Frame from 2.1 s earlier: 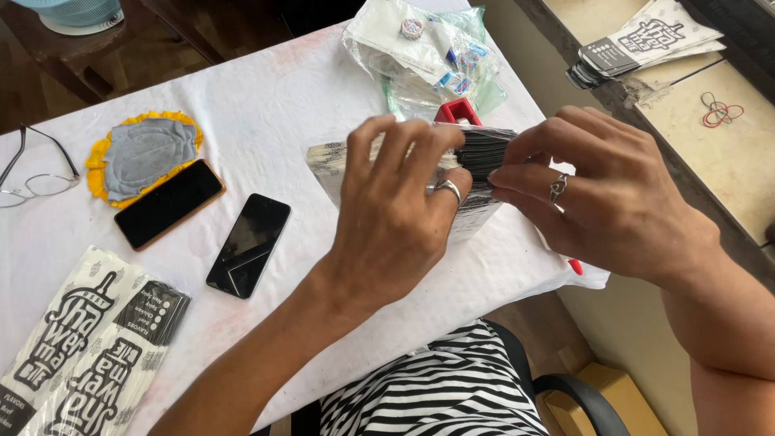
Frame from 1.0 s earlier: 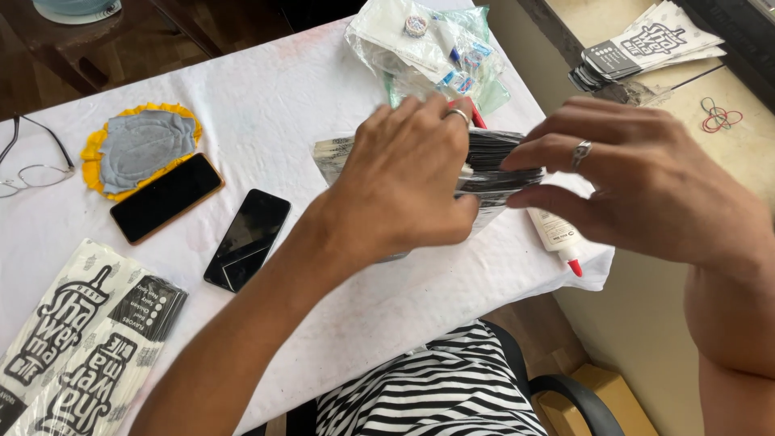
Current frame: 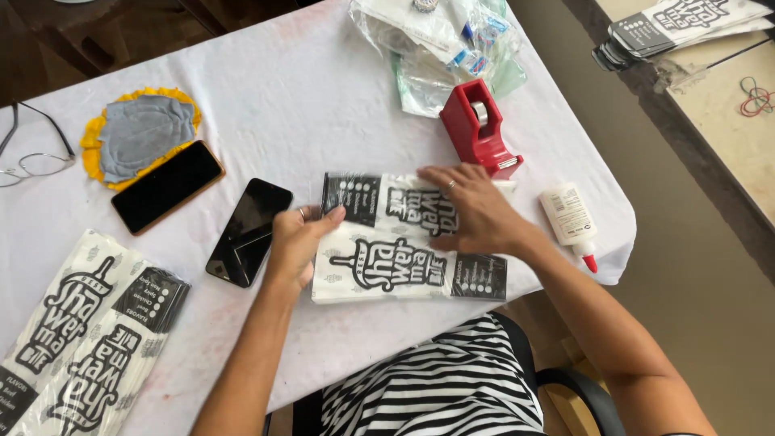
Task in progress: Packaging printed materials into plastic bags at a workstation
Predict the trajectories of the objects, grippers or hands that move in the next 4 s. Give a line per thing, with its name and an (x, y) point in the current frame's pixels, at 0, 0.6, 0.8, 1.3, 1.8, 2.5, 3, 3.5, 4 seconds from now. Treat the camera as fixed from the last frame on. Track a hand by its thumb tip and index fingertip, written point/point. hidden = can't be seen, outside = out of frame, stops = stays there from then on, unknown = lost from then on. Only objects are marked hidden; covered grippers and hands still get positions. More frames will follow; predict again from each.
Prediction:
clear plastic bag of printed paper wrappers: (412, 237) (411, 251) (409, 251) (410, 263) (407, 267) (410, 269) (395, 231) (401, 243) (404, 236)
left hand: (346, 209)/(335, 214) (353, 217)/(339, 227) (354, 218)/(340, 228) (347, 244)/(332, 247) (330, 256)/(327, 258) (336, 246)/(333, 253) (416, 212)/(428, 226) (453, 243)/(422, 212) (439, 229)/(421, 188)
right hand: (436, 247)/(420, 170) (436, 257)/(417, 217) (440, 258)/(433, 253) (437, 268)/(442, 265) (454, 265)/(453, 267) (446, 278)/(421, 271) (545, 268)/(562, 238) (544, 249)/(518, 221) (522, 235)/(521, 212)

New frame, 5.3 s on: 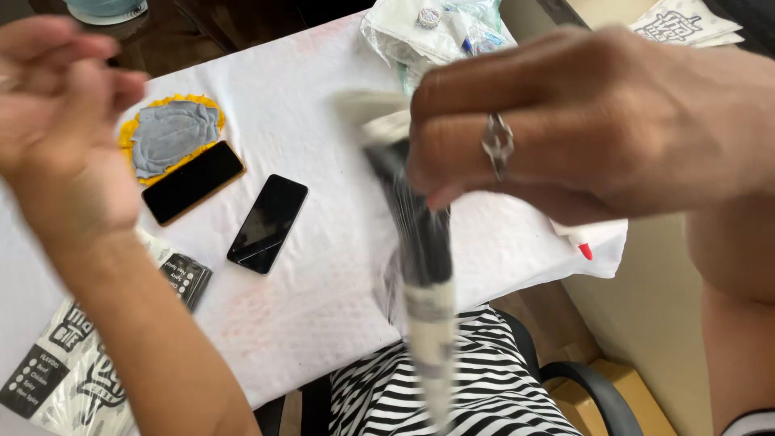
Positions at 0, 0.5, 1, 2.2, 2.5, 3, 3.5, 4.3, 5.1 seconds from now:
clear plastic bag of printed paper wrappers: hidden (469, 210) (436, 158) (433, 177) (428, 178) (423, 181) (423, 257) (401, 242) (390, 228)
left hand: (106, 65)/(82, 36) (307, 309)/(274, 260) (403, 197)/(378, 124) (419, 176)/(421, 145) (424, 182)/(425, 152) (425, 159)/(421, 128) (358, 250)/(347, 245) (330, 225)/(333, 239) (327, 201)/(323, 198)

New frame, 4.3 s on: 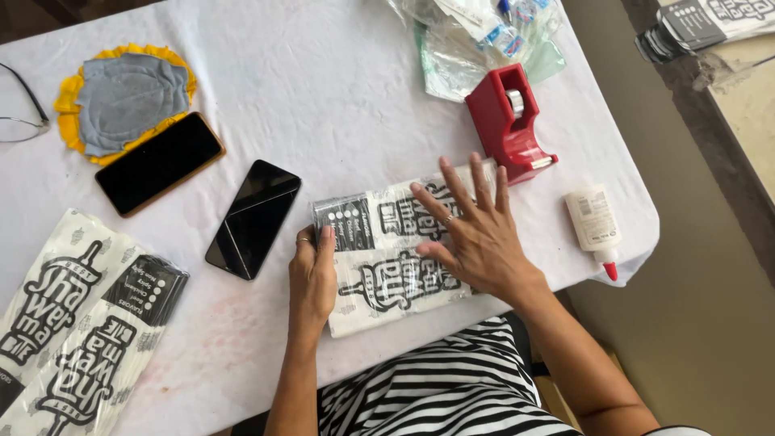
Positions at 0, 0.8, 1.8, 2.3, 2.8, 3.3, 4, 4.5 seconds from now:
clear plastic bag of printed paper wrappers: (409, 247) (398, 231) (406, 238) (408, 242) (410, 239) (418, 247) (444, 265) (482, 261)
left hand: (327, 224)/(329, 234) (324, 199)/(320, 193) (391, 228)/(386, 183) (390, 229)/(387, 185) (379, 224)/(372, 174) (335, 233)/(343, 196) (358, 315)/(356, 284) (475, 271)/(436, 228)
right hand: (416, 251)/(412, 191) (415, 251)/(417, 185) (408, 258)/(408, 192) (425, 264)/(432, 200) (456, 269)/(482, 194) (359, 358)/(363, 296) (434, 340)/(424, 332) (611, 341)/(695, 264)

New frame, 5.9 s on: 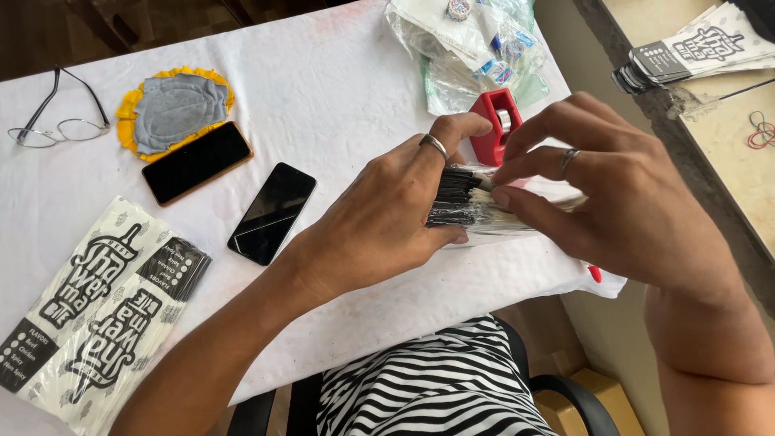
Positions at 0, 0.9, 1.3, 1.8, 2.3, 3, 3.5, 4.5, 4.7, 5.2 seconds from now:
clear plastic bag of printed paper wrappers: (472, 202) (471, 199) (470, 192) (476, 181) (483, 187) (480, 187) (398, 167) (485, 211) (494, 190) (502, 178)
left hand: (463, 243)/(487, 133) (472, 226)/(493, 119) (461, 197)/(483, 127) (494, 221)/(476, 83) (493, 173)/(492, 126) (483, 161)/(515, 103) (385, 108)/(423, 108) (507, 187)/(507, 162) (509, 197)/(513, 146) (524, 174)/(528, 140)
right hand: (500, 184)/(499, 179) (492, 170)/(493, 176) (529, 200)/(514, 142) (531, 164)/(562, 141) (601, 153)/(615, 146) (605, 136)/(625, 132) (463, 35)/(504, 31) (592, 253)/(591, 228) (605, 203)/(612, 191) (579, 188)/(618, 102)

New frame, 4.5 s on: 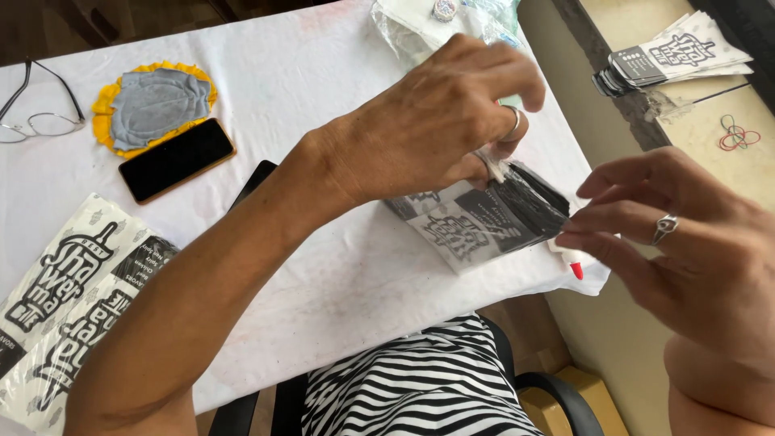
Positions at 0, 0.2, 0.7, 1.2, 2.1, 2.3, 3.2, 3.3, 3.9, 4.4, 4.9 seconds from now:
clear plastic bag of printed paper wrappers: (466, 206) (476, 185) (484, 174) (485, 170) (482, 164) (481, 165) (475, 165) (472, 165) (478, 168) (462, 189) (472, 173)
left hand: (489, 182)/(488, 157) (490, 192)/(494, 141) (506, 170)/(509, 137) (501, 167)/(511, 127) (509, 154)/(501, 116) (508, 157)/(504, 116) (497, 162)/(499, 116) (497, 160)/(495, 114) (477, 161)/(491, 121) (456, 148)/(478, 122) (468, 108)/(495, 51)
right hand: (570, 246)/(568, 221) (583, 197)/(589, 186) (557, 182)/(594, 98) (595, 176)/(597, 170) (465, 187)/(615, 129) (448, 200)/(595, 179) (463, 216)/(567, 181) (527, 197)/(646, 155) (591, 173)/(582, 150) (579, 174)/(529, 136) (551, 132)/(561, 124)

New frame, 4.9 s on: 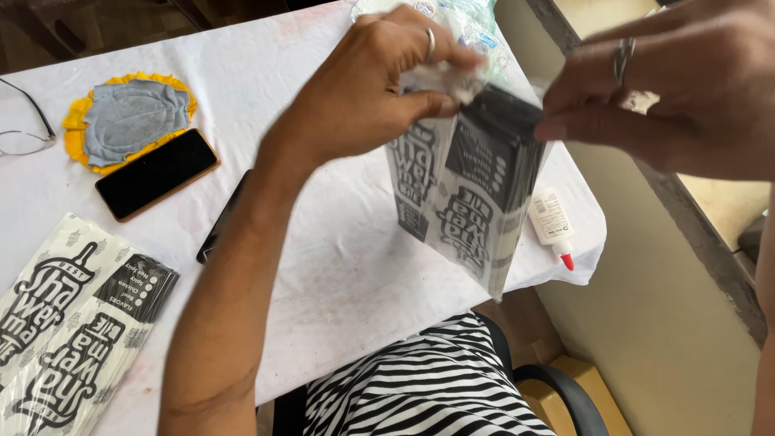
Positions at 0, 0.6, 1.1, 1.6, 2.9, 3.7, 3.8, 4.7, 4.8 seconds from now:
clear plastic bag of printed paper wrappers: (463, 176) (512, 127) (402, 305) (477, 195) (455, 169) (454, 181) (456, 180) (445, 176) (446, 174)
left hand: (454, 111)/(478, 55) (502, 170)/(501, 107) (384, 88)/(391, 56) (511, 276)/(433, 124) (389, 225)/(377, 195) (386, 222)/(366, 198) (387, 221)/(370, 197) (378, 218)/(355, 193) (379, 217)/(356, 191)
right hand: (539, 132)/(547, 124) (547, 97)/(558, 93) (577, 194)/(522, 210) (488, 144)/(516, 126) (557, 80)/(569, 70) (508, 160)/(510, 161) (496, 160)/(499, 168) (509, 205)/(511, 206) (504, 204)/(508, 206)

